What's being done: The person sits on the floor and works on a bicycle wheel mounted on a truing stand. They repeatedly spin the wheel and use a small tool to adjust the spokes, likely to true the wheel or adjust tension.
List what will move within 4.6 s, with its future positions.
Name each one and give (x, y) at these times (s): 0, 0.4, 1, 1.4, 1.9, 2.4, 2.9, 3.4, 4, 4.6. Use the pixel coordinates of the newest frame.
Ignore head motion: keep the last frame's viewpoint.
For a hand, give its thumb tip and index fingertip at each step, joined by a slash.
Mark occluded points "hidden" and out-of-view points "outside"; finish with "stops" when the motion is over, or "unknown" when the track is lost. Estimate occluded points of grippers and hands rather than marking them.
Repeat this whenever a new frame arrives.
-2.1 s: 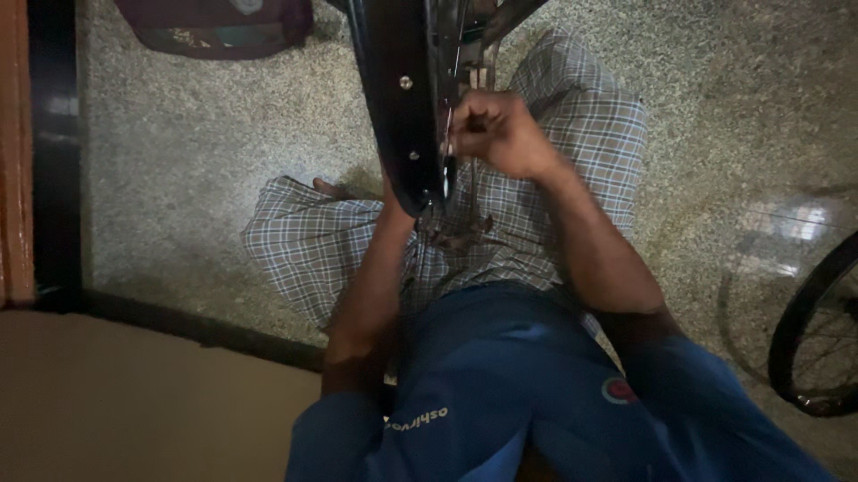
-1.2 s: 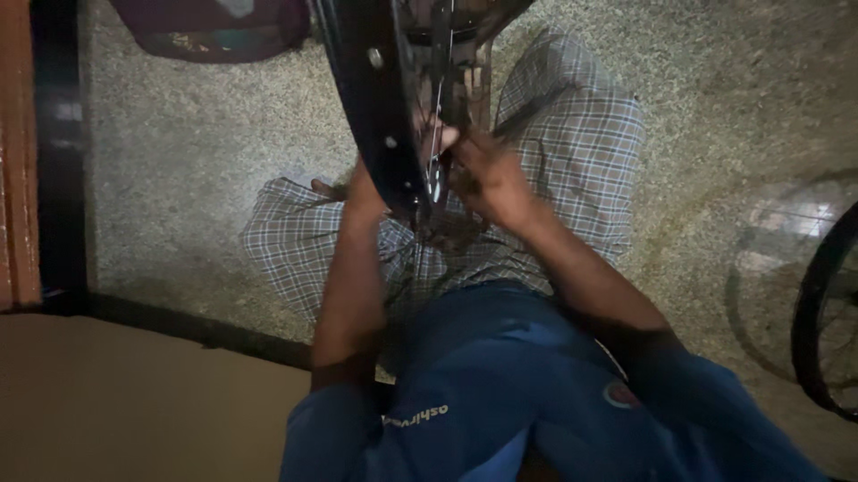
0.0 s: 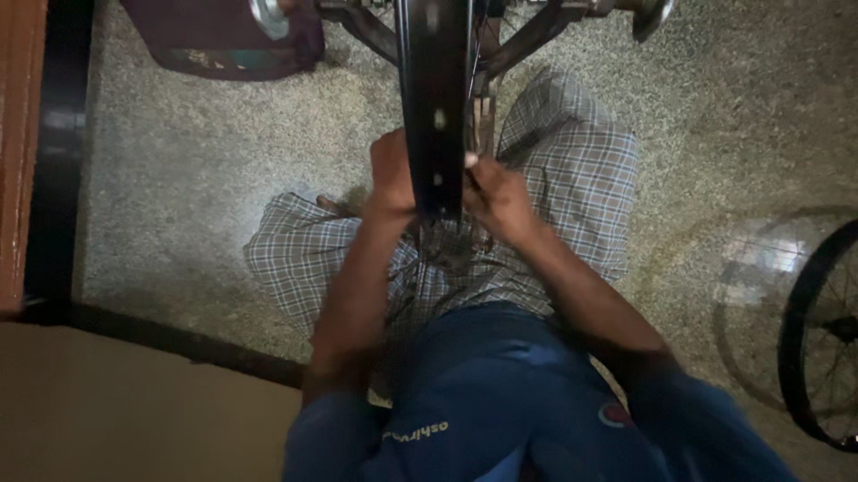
black bicycle wheel: (436, 107) (445, 105) (430, 104) (427, 95) (415, 98) (403, 107) (415, 109) (415, 111) (408, 111) (422, 110)
small metal ring spoke wrench: hidden hidden (469, 163) (464, 172) (460, 180) (448, 176) (460, 166) (490, 138) (465, 128) (465, 127)
left hand: (470, 157)/(456, 155) (422, 203)/(448, 175) (439, 149)/(453, 139) (447, 105)/(444, 92) (448, 102)/(452, 87) (436, 105)/(431, 81) (450, 112)/(441, 82) (453, 124)/(448, 85) (426, 138)/(427, 120) (429, 135)/(439, 124)
right hand: (459, 185)/(458, 170) (465, 243)/(463, 223) (469, 166)/(467, 156) (465, 168)/(465, 159) (461, 182)/(465, 170) (469, 179)/(460, 170) (462, 172)/(459, 162) (490, 142)/(483, 117) (475, 129)/(458, 119) (457, 134)/(457, 130)

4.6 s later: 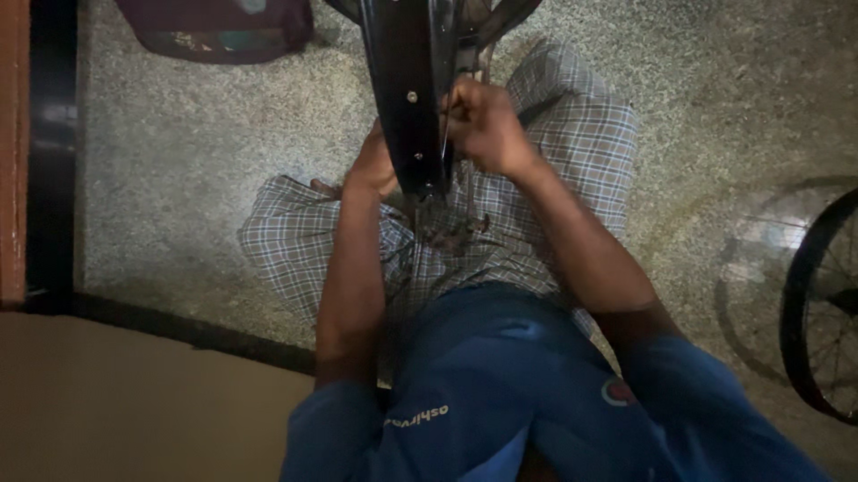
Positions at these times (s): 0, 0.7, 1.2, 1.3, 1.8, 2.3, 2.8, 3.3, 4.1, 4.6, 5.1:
black bicycle wheel: (410, 94) (415, 101) (404, 102) (407, 102) (414, 95) (432, 91) (437, 89) (428, 84) (474, 80) hidden hidden
small metal ring spoke wrench: (454, 111) hidden hidden hidden hidden hidden (476, 133) (464, 146) (522, 104) (489, 72) (498, 77)
left hand: (419, 120)/(429, 109) (457, 123)/(436, 121) (451, 144)/(440, 134) (455, 134)/(438, 130) (455, 142)/(441, 138) (425, 179)/(437, 158) (449, 122)/(432, 96) (425, 114)/(429, 89) (449, 118)/(446, 84) unknown
right hand: (446, 118)/(446, 114) (462, 144)/(454, 134) (453, 177)/(449, 156) (452, 174)/(450, 159) (455, 177)/(451, 156) (443, 223)/(445, 202) (454, 139)/(450, 126) (461, 157)/(461, 153) (523, 105)/(523, 90) (470, 91)/(490, 49) (476, 79)/(492, 45)

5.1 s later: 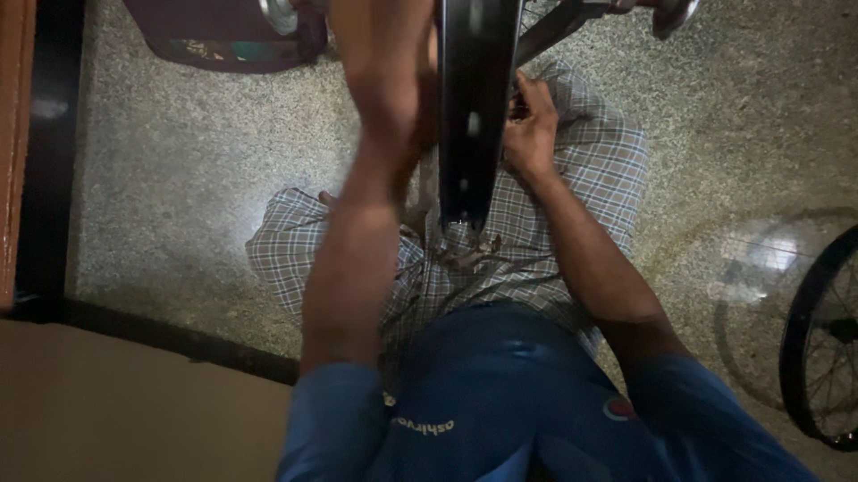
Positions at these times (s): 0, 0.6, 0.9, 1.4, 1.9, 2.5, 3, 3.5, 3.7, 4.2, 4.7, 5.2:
black bicycle wheel: hidden (463, 115) (463, 115) (463, 115) (463, 115) (467, 117) (466, 119) (466, 116) (462, 114) (461, 115) (457, 116) (434, 109)
small metal ring spoke wrench: (516, 102) (509, 100) (508, 99) (506, 98) (512, 100) (511, 99) (512, 100) (510, 100) (508, 99) (506, 98) (508, 97) (562, 100)
right hand: (495, 103)/(513, 72) (484, 109)/(512, 74) (483, 109)/(510, 74) (483, 110)/(509, 76) (483, 110)/(506, 76) (484, 109)/(507, 76) (484, 109)/(509, 75) (483, 109)/(506, 78) (483, 112)/(512, 77) (483, 115)/(511, 74) (483, 117)/(516, 73) (558, 103)/(567, 78)

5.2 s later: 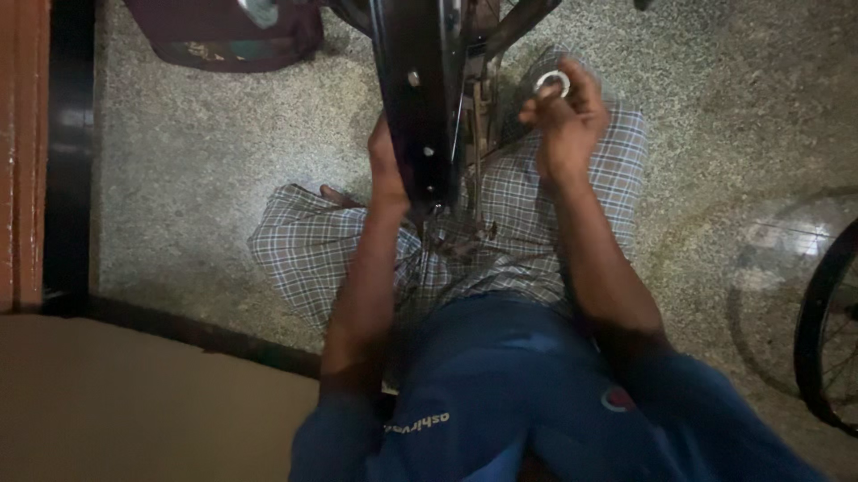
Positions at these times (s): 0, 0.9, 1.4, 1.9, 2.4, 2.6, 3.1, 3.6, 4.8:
small metal ring spoke wrench: (551, 86) (453, 121) (464, 134) hidden hidden hidden (469, 137) (479, 100) (472, 133)
left hand: (420, 126)/(423, 109) (408, 141)/(420, 137) (452, 141)/(444, 133) (421, 183)/(439, 162) (463, 157)/(462, 141) (433, 190)/(451, 161) (453, 138)/(450, 125) (435, 139)/(436, 116) (452, 142)/(451, 132)
right hand: (546, 88)/(555, 62) (459, 123)/(454, 120) (467, 140)/(456, 132) (457, 208)/(456, 186) (458, 180)/(456, 170) (457, 218)/(453, 201) (472, 146)/(466, 123) (482, 105)/(474, 83) (473, 145)/(466, 139)

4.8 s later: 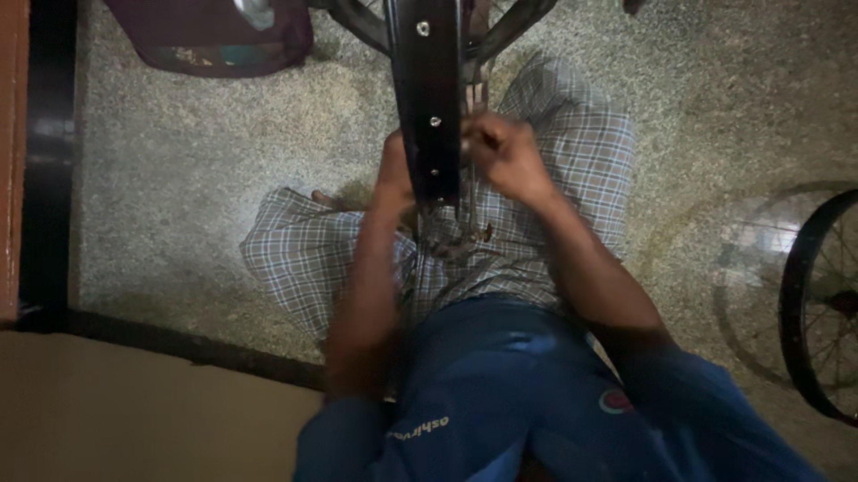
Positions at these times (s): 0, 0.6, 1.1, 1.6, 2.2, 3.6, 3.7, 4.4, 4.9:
small metal ring spoke wrench: (469, 135) hidden hidden (476, 159) (518, 81) hidden hidden hidden hidden
left hand: (450, 144)/(448, 135) (434, 151)/(444, 140) (462, 157)/(458, 140) (453, 159)/(447, 140) (401, 133)/(420, 87) unknown
right hand: (470, 147)/(463, 142) (460, 192)/(455, 167) (454, 191)/(454, 181) (462, 174)/(459, 156) (517, 84)/(518, 69) (469, 82)/(468, 68) (469, 83)/(468, 69) (475, 82)/(475, 65) (470, 78)/(473, 70)

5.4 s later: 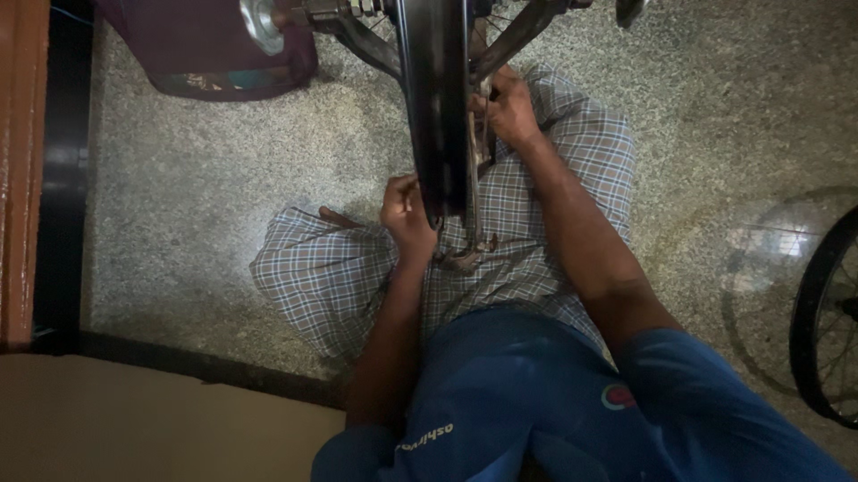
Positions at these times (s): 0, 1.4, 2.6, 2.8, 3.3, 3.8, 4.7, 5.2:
black bicycle wheel: (437, 110) (437, 108) (437, 110) (438, 111) (435, 112) (423, 110) (404, 114) (410, 117)
small metal ring spoke wrench: hidden hidden hidden hidden hidden hidden (449, 139) (455, 163)
left hand: (418, 181)/(421, 181) (442, 188)/(437, 168) (442, 186)/(435, 163) (446, 188)/(438, 167) (441, 222)/(434, 221) (425, 216)/(420, 216) (424, 141)/(437, 128) (455, 148)/(431, 147)
right hand: (465, 99)/(467, 86) (463, 95)/(469, 84) (463, 96)/(467, 85) (463, 97)/(468, 86) (467, 94)/(471, 83) (483, 95)/(493, 77) (449, 144)/(452, 142) (458, 172)/(458, 163)

